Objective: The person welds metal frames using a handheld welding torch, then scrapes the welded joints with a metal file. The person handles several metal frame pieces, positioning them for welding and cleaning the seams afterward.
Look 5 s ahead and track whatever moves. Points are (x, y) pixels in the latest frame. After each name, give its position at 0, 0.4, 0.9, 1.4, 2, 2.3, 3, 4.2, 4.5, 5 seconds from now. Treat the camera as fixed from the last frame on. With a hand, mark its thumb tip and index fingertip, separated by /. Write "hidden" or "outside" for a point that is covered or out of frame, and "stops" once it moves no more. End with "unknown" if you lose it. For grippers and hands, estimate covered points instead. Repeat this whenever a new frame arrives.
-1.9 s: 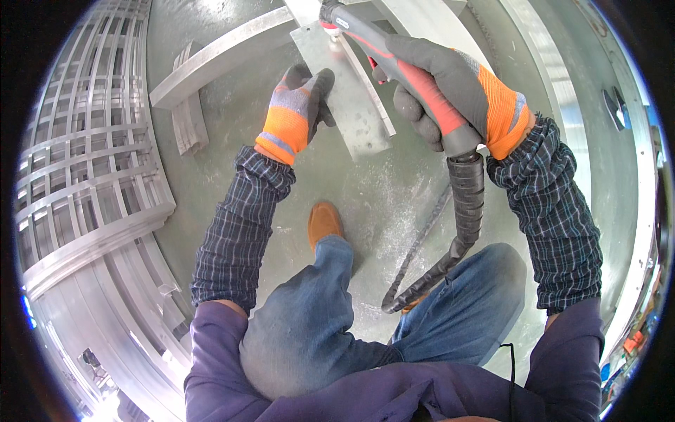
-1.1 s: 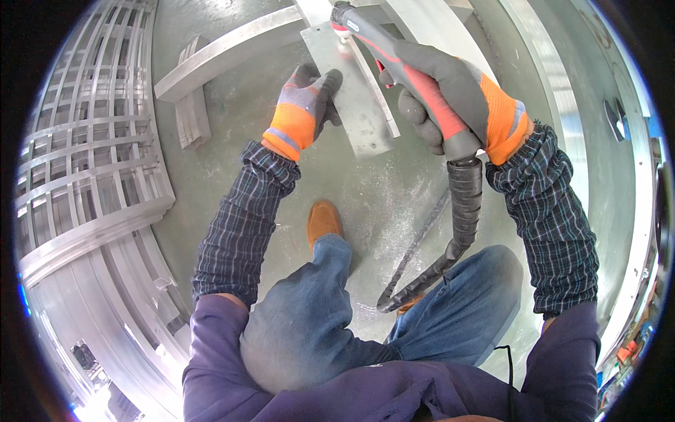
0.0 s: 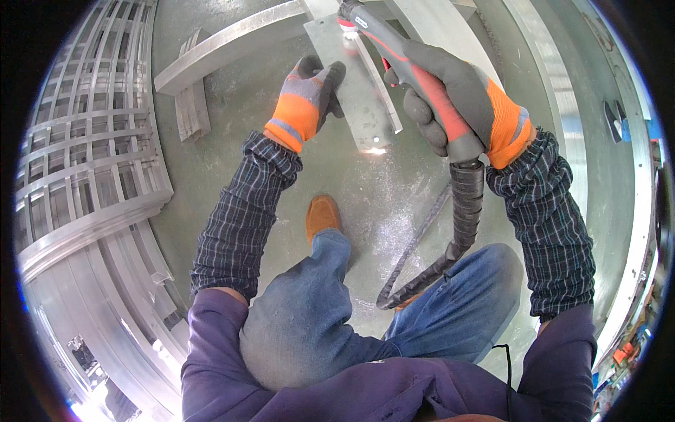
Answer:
gray and red handheld torch: (419, 77) (420, 82) (426, 95) (432, 106) (437, 113) (438, 117) (443, 129) (450, 151) (451, 157) (455, 166)
right hand: (414, 49)/(395, 80) (417, 53)/(399, 88) (420, 66)/(404, 101) (430, 77)/(410, 112) (442, 87)/(418, 123) (444, 93)/(422, 128) (452, 108)/(424, 137) (465, 135)/(433, 160) (469, 144)/(436, 167) (472, 153)/(441, 177)

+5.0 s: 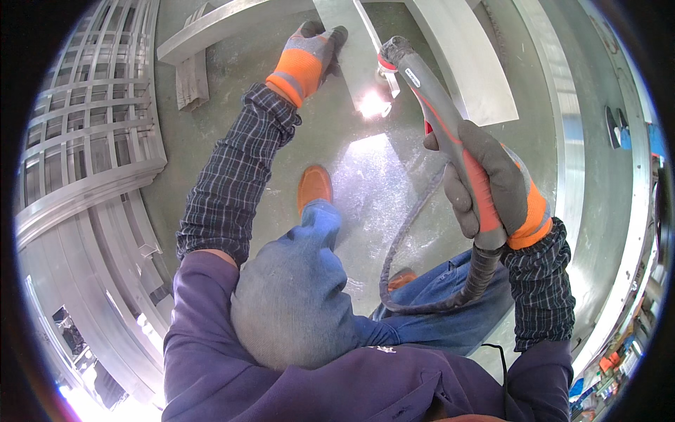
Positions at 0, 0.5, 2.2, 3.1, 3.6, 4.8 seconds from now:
gray and red handheld torch: (450, 136) (452, 142) (476, 93) (499, 87) (485, 92) outside
flat rectangular metal plate: (354, 52) (353, 51) (321, 52) (342, 75) (309, 10) outside
left hand: (346, 30)/(338, 35) (344, 30)/(337, 32) (313, 49)/(312, 44) (306, 103)/(312, 82) (282, 10)/(290, 10) outside
right hand: (469, 121)/(435, 149) (475, 130)/(435, 155) (500, 96)/(444, 98) (529, 91)/(461, 77) (513, 95)/(449, 83) outside

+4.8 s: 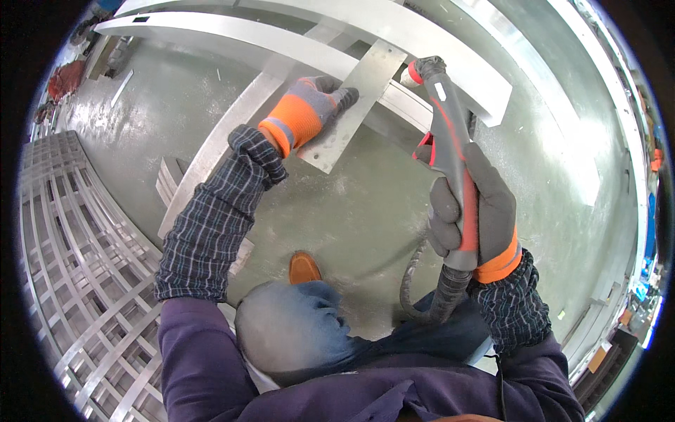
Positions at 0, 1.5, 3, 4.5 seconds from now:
gray and red handheld torch: (451, 156) (460, 178) (465, 197) (523, 263)
flat rectangular metal plate: (354, 105) (380, 104) (387, 103) (452, 161)
left hand: (354, 96)/(341, 92) (387, 91)/(369, 84) (394, 91)/(377, 84) (458, 158)/(446, 147)
right hand: (475, 146)/(432, 164) (477, 161)/(438, 178) (482, 180)/(445, 198) (542, 265)/(502, 255)

